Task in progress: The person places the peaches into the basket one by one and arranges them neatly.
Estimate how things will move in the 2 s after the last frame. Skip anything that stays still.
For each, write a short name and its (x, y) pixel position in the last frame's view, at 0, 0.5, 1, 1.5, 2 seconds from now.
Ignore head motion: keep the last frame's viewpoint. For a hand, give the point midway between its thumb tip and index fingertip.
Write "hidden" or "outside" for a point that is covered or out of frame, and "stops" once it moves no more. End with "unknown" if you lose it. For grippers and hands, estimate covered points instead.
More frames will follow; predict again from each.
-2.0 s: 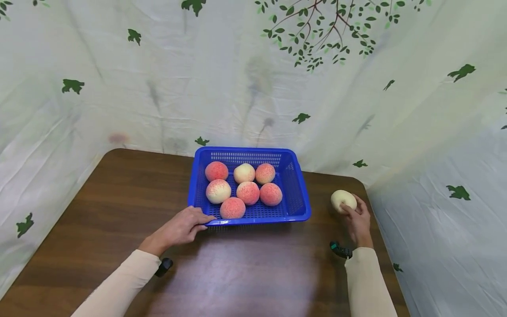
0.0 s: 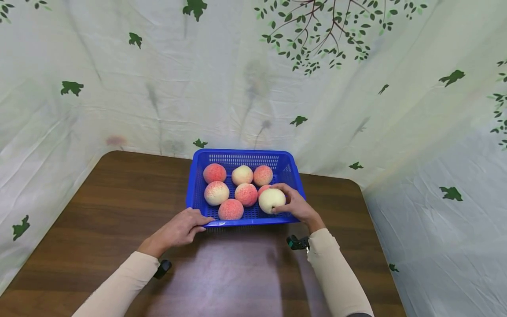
pale yellow peach: (272, 201) (263, 205) (263, 206) stops
right hand: (263, 199) (254, 204) stops

